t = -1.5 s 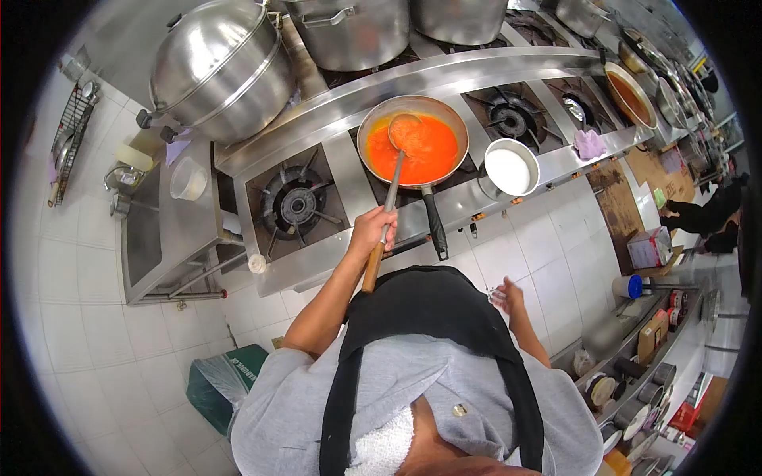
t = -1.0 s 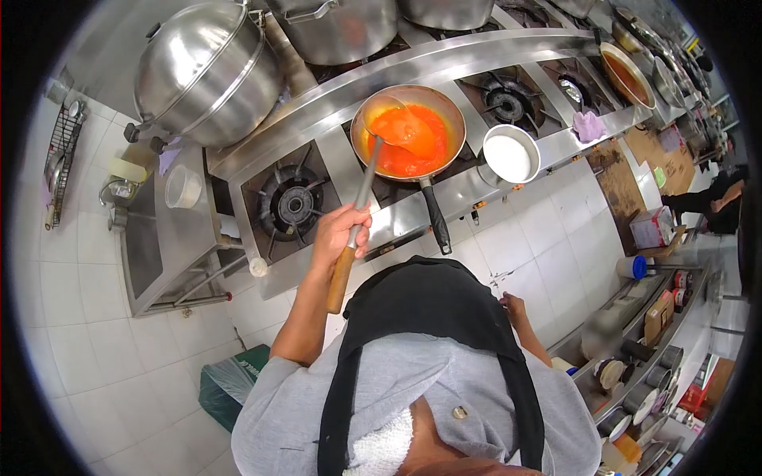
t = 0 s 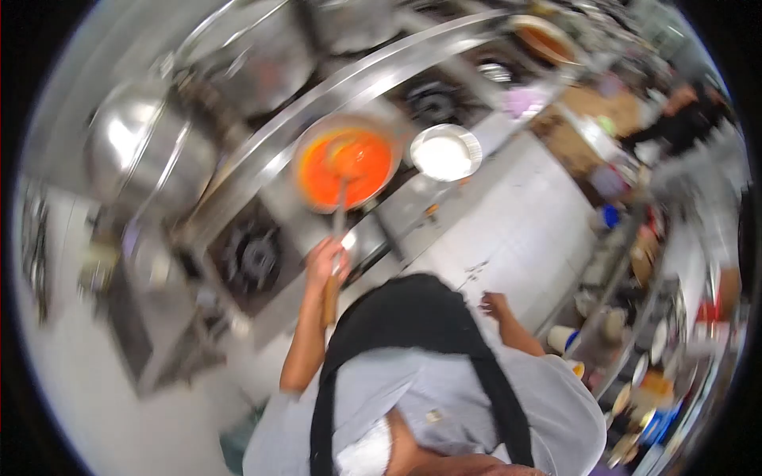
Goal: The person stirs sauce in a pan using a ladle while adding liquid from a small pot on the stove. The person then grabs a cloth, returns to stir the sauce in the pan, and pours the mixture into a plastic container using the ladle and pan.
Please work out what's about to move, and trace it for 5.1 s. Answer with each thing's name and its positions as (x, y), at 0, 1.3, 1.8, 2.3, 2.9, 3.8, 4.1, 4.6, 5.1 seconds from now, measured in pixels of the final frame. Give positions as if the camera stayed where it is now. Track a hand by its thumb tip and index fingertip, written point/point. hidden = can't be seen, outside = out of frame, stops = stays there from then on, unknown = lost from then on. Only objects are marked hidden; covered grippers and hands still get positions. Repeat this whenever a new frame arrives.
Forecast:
metal ladle with wooden handle: (339, 220) (315, 213) stops
long knotted purple cloth: hidden outside outside hidden outside (627, 463) stops
left hand: (337, 243)/(345, 238) (511, 372)/(522, 354) outside outside (532, 465)/(536, 456) (430, 395)/(423, 389) (433, 389)/(426, 382) (438, 401)/(432, 392) (434, 392)/(428, 383)
right hand: (484, 293)/(481, 295) outside outside outside outside (600, 443)/(599, 441) stops

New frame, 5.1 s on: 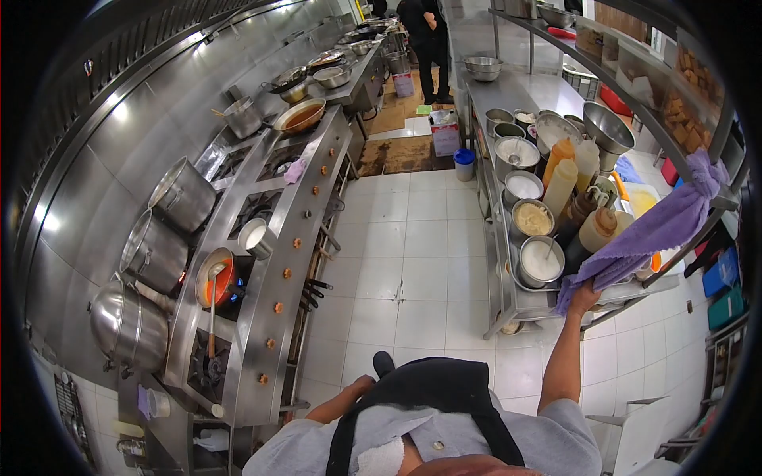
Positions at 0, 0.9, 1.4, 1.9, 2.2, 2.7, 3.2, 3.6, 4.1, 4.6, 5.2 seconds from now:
long knotted purple cloth: (646, 232) (647, 233) (647, 233) (623, 267) (617, 283) (611, 276) (624, 259) (645, 252) (666, 226) stops
left hand: (381, 388)/(376, 386) (381, 390)/(376, 389) (381, 390)/(375, 390) (369, 395)/(373, 396) (370, 422)/(373, 424) (371, 417)/(369, 415) (374, 397)/(373, 398) (381, 377)/(382, 378) (382, 368)/(383, 372) (375, 379)/(374, 379) (395, 379)/(396, 377)
right hand: (591, 275)/(591, 273) (589, 278)/(587, 280) (589, 278)/(588, 279) (590, 286)/(591, 285) (597, 291)/(602, 289) (593, 284)/(595, 281) (585, 279)/(588, 275) (601, 288)/(607, 289) (611, 266)/(615, 263) stops

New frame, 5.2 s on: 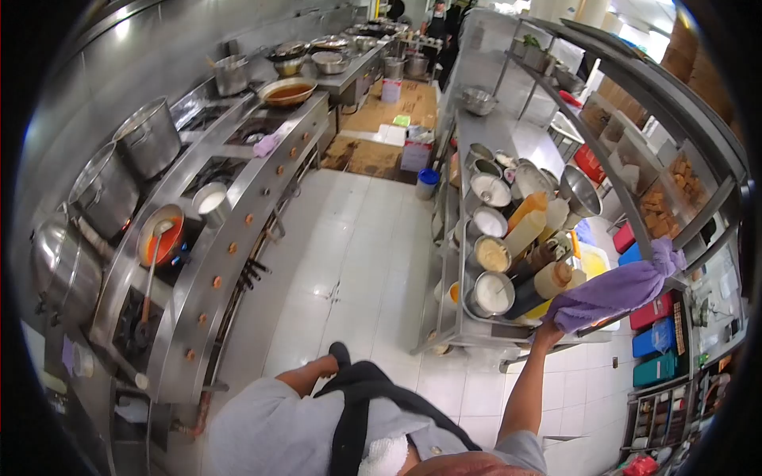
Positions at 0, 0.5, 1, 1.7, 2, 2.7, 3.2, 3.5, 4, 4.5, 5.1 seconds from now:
left hand: (326, 378)/(327, 377) (306, 390)/(306, 394) (306, 401)/(303, 396) (281, 412)/(278, 411) (279, 406)/(276, 406) (281, 415)/(280, 413) (282, 416)/(283, 413) (287, 414)/(287, 414) (285, 379)/(287, 382) (268, 396)/(269, 401) (265, 349)/(268, 350)
right hand: (555, 314)/(560, 311) (552, 313)/(556, 310) (555, 310)/(561, 309) (555, 304)/(563, 296) (561, 302)/(565, 300) (560, 302)/(566, 297) (561, 301)/(563, 300) (559, 303)/(563, 303) (555, 307)/(564, 303) (563, 301)/(571, 293) (534, 304)/(539, 302)

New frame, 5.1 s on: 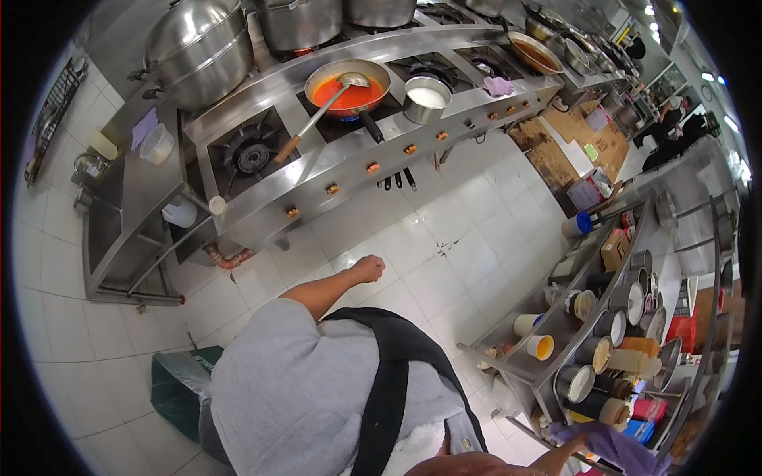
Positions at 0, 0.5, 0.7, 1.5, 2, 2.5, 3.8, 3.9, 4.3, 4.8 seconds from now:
metal ladle with wooden handle: (314, 118) (327, 106) (320, 116) (338, 125) (312, 120) (309, 123) (305, 120) (314, 122) (336, 121) (292, 119)
left hand: (382, 270)/(383, 272) (339, 122)/(333, 97) (317, 134)/(314, 120) (337, 108)/(340, 115) (315, 100)/(315, 107) (314, 114)/(310, 116) (314, 111)/(307, 113) (322, 113)/(315, 117) (335, 98)/(340, 104) (306, 95)/(306, 100)
right hand: (584, 411)/(586, 412) (488, 339)/(486, 342) (472, 318)/(471, 322) (445, 205)/(443, 210) (442, 237)/(442, 241) (521, 134)/(536, 138) (441, 214)/(439, 218) (440, 212)/(438, 216) (445, 233)/(445, 236) (440, 209)/(438, 215)

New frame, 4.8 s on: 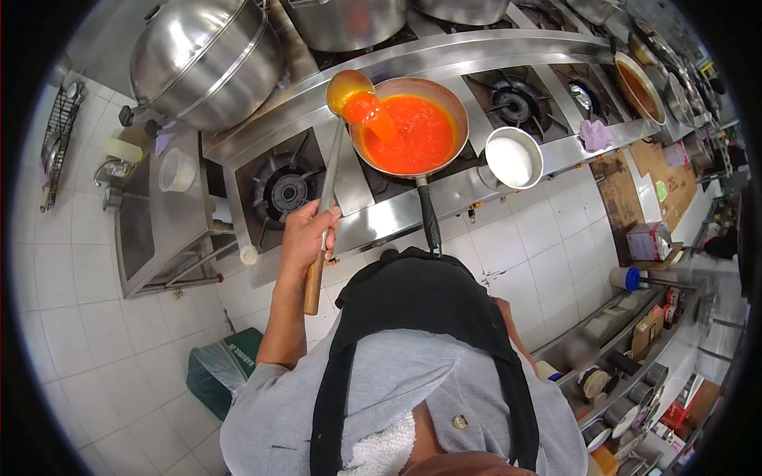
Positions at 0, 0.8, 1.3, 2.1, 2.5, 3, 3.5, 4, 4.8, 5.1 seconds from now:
metal ladle with wooden handle: (329, 188) (389, 188) (333, 181) (392, 185) (353, 196) (341, 175) (387, 194) (346, 195) (376, 204) (352, 198)
small steel pot of white liquid: (512, 159) (512, 159) (512, 159) (512, 159) (512, 159) (512, 159) (512, 159) (514, 159) (481, 124) (474, 119)
left hand: (338, 211)/(340, 212) (384, 202)/(393, 207) (341, 209)/(342, 213) (389, 202)/(396, 207) (358, 219)/(363, 218) (353, 208)/(349, 204) (384, 210)/(390, 216) (357, 216)/(354, 227) (381, 214)/(382, 227) (363, 215)/(361, 227)
right hand: (489, 297)/(486, 300) (492, 300)/(490, 304) (489, 298)/(486, 302) (493, 297)/(492, 302) (488, 298)/(485, 305) (490, 293)/(488, 296) (531, 187)/(524, 193) (537, 173)/(534, 176) (515, 112)/(516, 118) (506, 101)/(510, 107)

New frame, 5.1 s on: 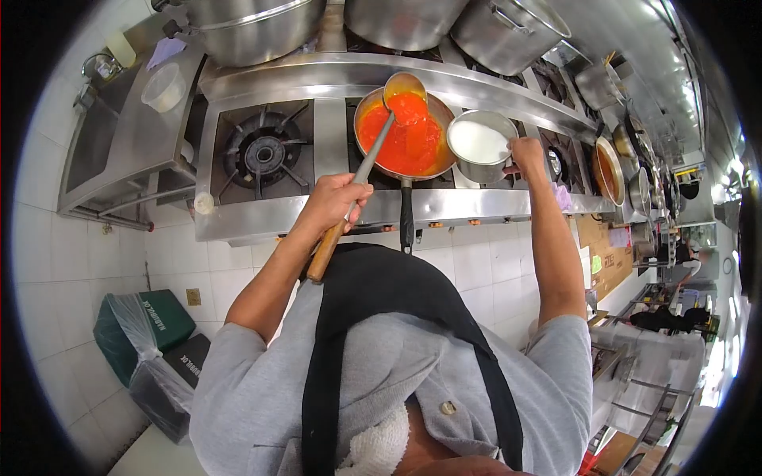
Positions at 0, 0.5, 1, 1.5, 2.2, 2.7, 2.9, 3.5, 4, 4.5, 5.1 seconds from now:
metal ladle with wooden handle: (364, 169) (350, 159) (355, 169) (375, 186) (347, 146) (388, 185) (379, 185) (357, 142) (392, 183) (378, 142) (375, 152)
small steel pot of white liquid: (482, 145) (472, 137) (475, 135) (501, 166) (489, 191) stops
left hand: (369, 189)/(362, 200) (356, 183)/(352, 184) (354, 188)/(346, 184) (375, 191)/(373, 205) (350, 177)/(341, 173) (384, 192)/(386, 203) (377, 192)/(379, 202) (358, 175)/(352, 168) (388, 196)/(388, 202) (379, 169)/(376, 164) (372, 183)/(366, 179)
right hand: (511, 141)/(509, 147) (504, 130)/(505, 138) (509, 137)/(506, 143) (522, 182)/(518, 184) (492, 214)/(487, 216) (473, 259)/(457, 266) (449, 286)/(437, 295) (444, 292)/(435, 300) (443, 298)/(436, 307) stops

